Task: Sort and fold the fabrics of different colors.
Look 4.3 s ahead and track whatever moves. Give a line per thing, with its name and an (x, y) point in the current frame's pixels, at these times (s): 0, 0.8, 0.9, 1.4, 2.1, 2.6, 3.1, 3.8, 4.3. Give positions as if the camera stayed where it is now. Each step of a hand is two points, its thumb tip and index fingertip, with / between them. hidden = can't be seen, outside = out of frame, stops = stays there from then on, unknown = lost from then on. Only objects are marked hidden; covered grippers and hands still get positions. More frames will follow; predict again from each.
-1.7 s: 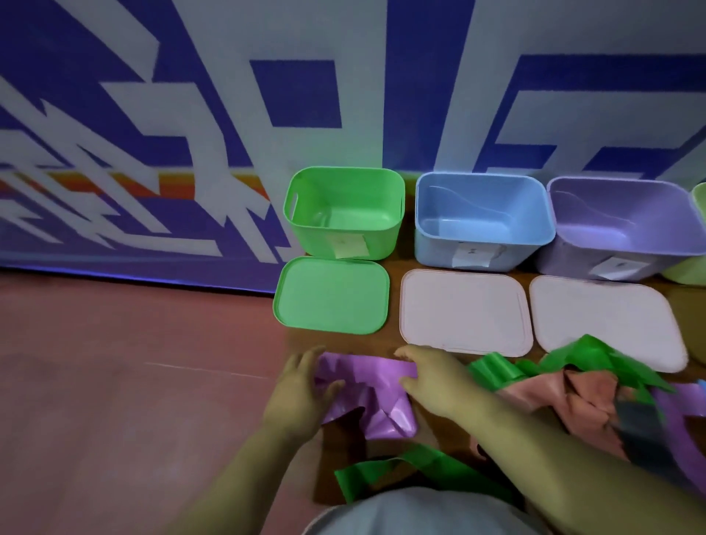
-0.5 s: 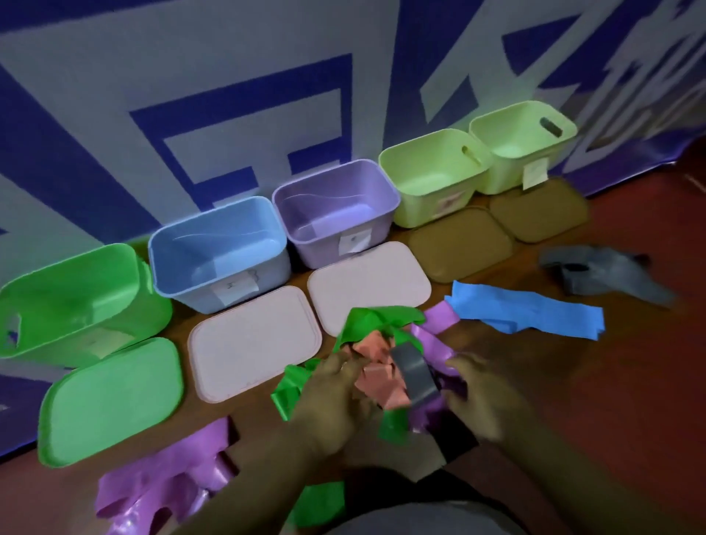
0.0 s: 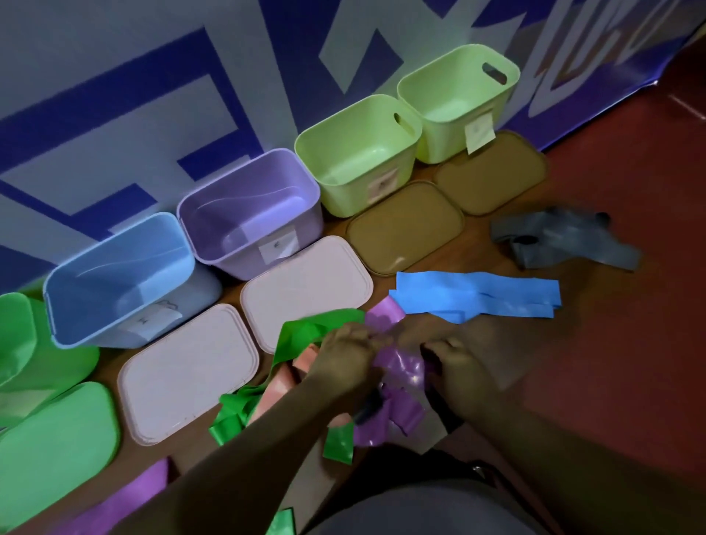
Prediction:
purple fabric band: (395, 351) (402, 312) (389, 308) (220, 425) (131, 509) (108, 530) stops
purple fabric band: (392, 417) (392, 417) (392, 417) (392, 417) (392, 417) (392, 417) (392, 417) (401, 405) (364, 405)
left hand: (382, 370)/(392, 332) (379, 316)/(388, 296) (357, 319)/(368, 295) (158, 482)/(148, 473) outside/(53, 528) (175, 522)/(185, 473) (359, 451)/(353, 404) (389, 418)/(383, 399) (338, 400)/(338, 403)
right hand: (434, 374)/(425, 351) (448, 307)/(448, 299) (428, 305)/(426, 297) (212, 412)/(186, 409) (133, 497)/(134, 454) (291, 480)/(287, 442) (405, 435)/(404, 390) (412, 419)/(410, 389) (390, 403)/(398, 403)

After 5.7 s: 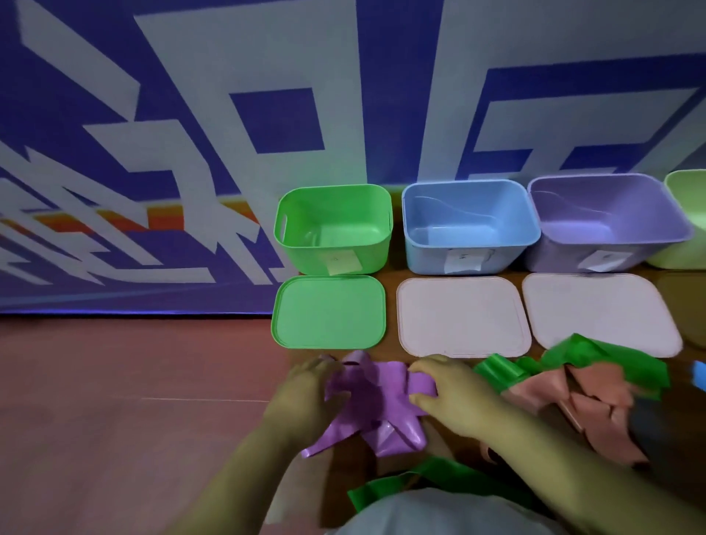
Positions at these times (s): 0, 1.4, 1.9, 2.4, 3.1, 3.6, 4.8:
green fabric band: (607, 356) (568, 356) (550, 316) (484, 385) (413, 475) (437, 473) (437, 473)
left hand: (345, 395)/(345, 373) (562, 359)/(554, 355) (538, 288)/(551, 282) (447, 378)/(466, 377) (383, 491)/(380, 479) (430, 437)/(423, 411) (498, 388)/(494, 351)
right hand: (411, 393)/(408, 365) (610, 364)/(597, 332) (614, 338)/(606, 308) (563, 393)/(553, 368) (461, 491)/(452, 463) (496, 428)/(485, 404) (522, 359)/(509, 345)

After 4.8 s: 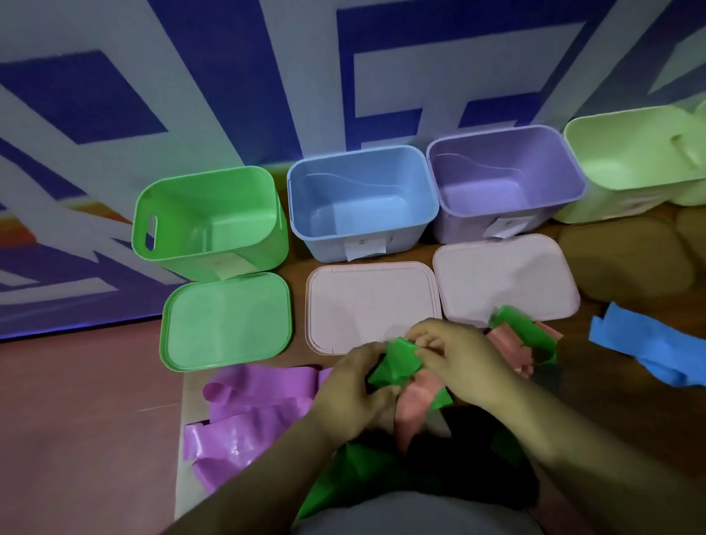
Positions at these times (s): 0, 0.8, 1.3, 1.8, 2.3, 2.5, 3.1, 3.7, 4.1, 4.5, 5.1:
green fabric band: (399, 364) (414, 410) (451, 452) (376, 457) (410, 445) (410, 445) (410, 445) (410, 445) (410, 445) (410, 445) hidden
green fabric band: (527, 331) (527, 331) (527, 331) (527, 331) (527, 331) (527, 331) (526, 328) (552, 324) (597, 307) (534, 334) (374, 482)
left hand: (398, 389)/(394, 348) (386, 428)/(397, 420) (426, 472)/(442, 466) (311, 511)/(322, 490) (371, 494)/(368, 443) (427, 459)/(415, 424) (517, 345)/(511, 315) (538, 300)/(544, 296) (594, 282)/(607, 287) (505, 299)/(527, 301) (316, 472)/(327, 473)
right hand: (421, 354)/(406, 342) (465, 420)/(454, 407) (511, 489)/(502, 476) (412, 499)/(407, 464) (453, 478)/(445, 444) (500, 452)/(492, 420) (558, 344)/(553, 324) (583, 322)/(575, 304) (609, 311)/(611, 289) (556, 358)/(559, 333) (426, 459)/(408, 456)

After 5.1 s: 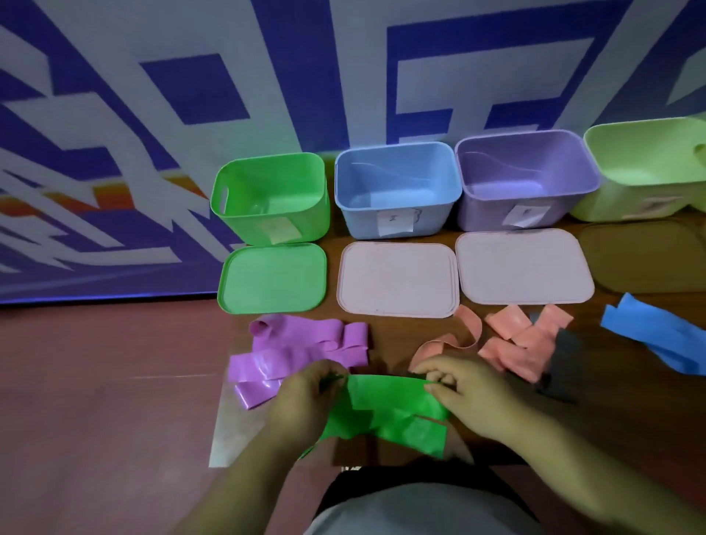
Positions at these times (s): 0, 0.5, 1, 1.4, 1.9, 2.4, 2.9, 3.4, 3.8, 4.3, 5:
green fabric band: (384, 394) (374, 410) (440, 392) stops
gray fabric band: (564, 367) (564, 367) (564, 367) (564, 367) (570, 371) (616, 368) (622, 340) (648, 341) outside outside outside
left hand: (336, 388)/(345, 386) (328, 411)/(330, 394) (405, 389)/(403, 367) (523, 386)/(516, 356) (566, 396)/(563, 366) (588, 387)/(603, 369) (602, 328)/(618, 311) (611, 349)/(635, 331) outside outside (693, 324)/(699, 297)
right hand: (430, 388)/(414, 379) (408, 406)/(400, 389) (488, 401)/(484, 379) (594, 378)/(592, 358) (590, 350)/(583, 336) (656, 355)/(647, 343) outside outside outside outside outside

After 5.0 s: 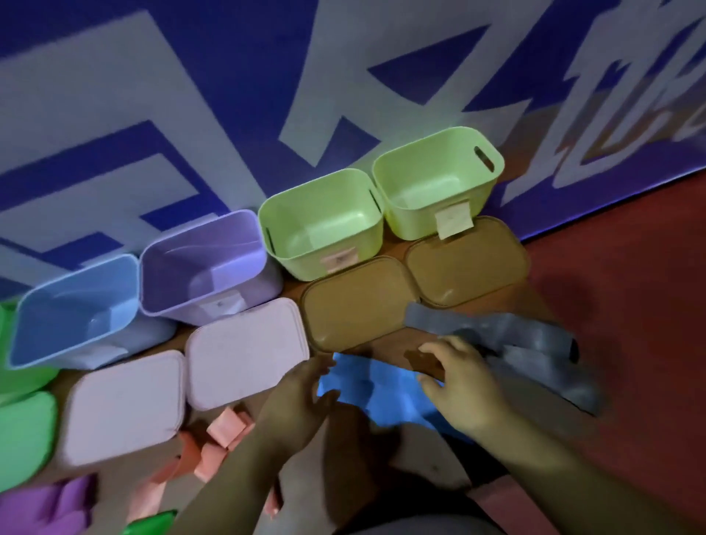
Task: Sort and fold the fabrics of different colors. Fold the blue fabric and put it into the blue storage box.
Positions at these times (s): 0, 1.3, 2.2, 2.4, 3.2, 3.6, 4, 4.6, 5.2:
bunch of salmon pink fabric bands: (223, 441) (209, 460) (231, 461) stops
blue fabric band: (386, 390) (386, 390) (386, 390) (386, 390) (386, 390) (353, 386) (344, 384) (301, 399) (205, 447)
left hand: (335, 397)/(337, 368) (161, 476)/(169, 447) (217, 490)/(210, 444) (227, 495)/(217, 445) (299, 418)/(293, 378) (312, 395)/(311, 363) (312, 379)/(313, 362) (261, 381)/(258, 380) (173, 411)/(173, 414)
right hand: (419, 377)/(422, 353) (223, 476)/(224, 441) (280, 473)/(285, 425) (285, 467)/(290, 422) (344, 379)/(343, 358) (349, 373)/(344, 360) (343, 370)/(322, 354) (290, 382)/(268, 362) (209, 409)/(191, 416)

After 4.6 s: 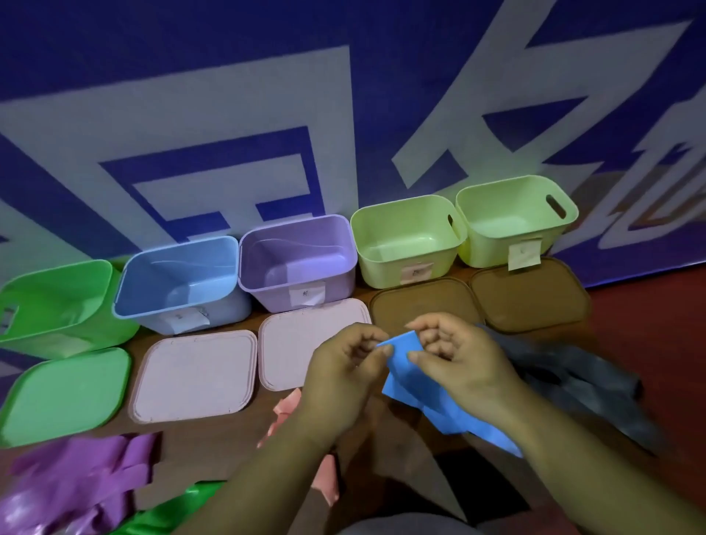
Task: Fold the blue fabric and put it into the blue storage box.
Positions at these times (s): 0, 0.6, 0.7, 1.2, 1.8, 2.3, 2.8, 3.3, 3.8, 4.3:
blue fabric band: (417, 373) (352, 391) (343, 391) (333, 383) (330, 373) (316, 370) (310, 365) (306, 425) (306, 377) (311, 387)
blue fabric band: hidden (430, 407) (430, 407) (430, 407) (404, 397) (427, 394) (339, 409) (328, 419) (317, 373) (319, 386)
left hand: (387, 350)/(391, 346) (331, 354)/(339, 354) (323, 358)/(328, 357) (308, 367)/(314, 368) (301, 357)/(306, 354) (303, 346)/(307, 341) (292, 339)/(293, 333) (301, 365)/(294, 340) (280, 340)/(292, 326) (283, 349)/(280, 314)
right hand: (411, 356)/(405, 331) (363, 358)/(360, 356) (365, 359)/(361, 354) (399, 379)/(391, 370) (395, 381)/(385, 378) (407, 371)/(399, 363) (340, 387)/(332, 370) (314, 349)/(319, 338) (315, 342)/(323, 331) (319, 334)/(320, 326)

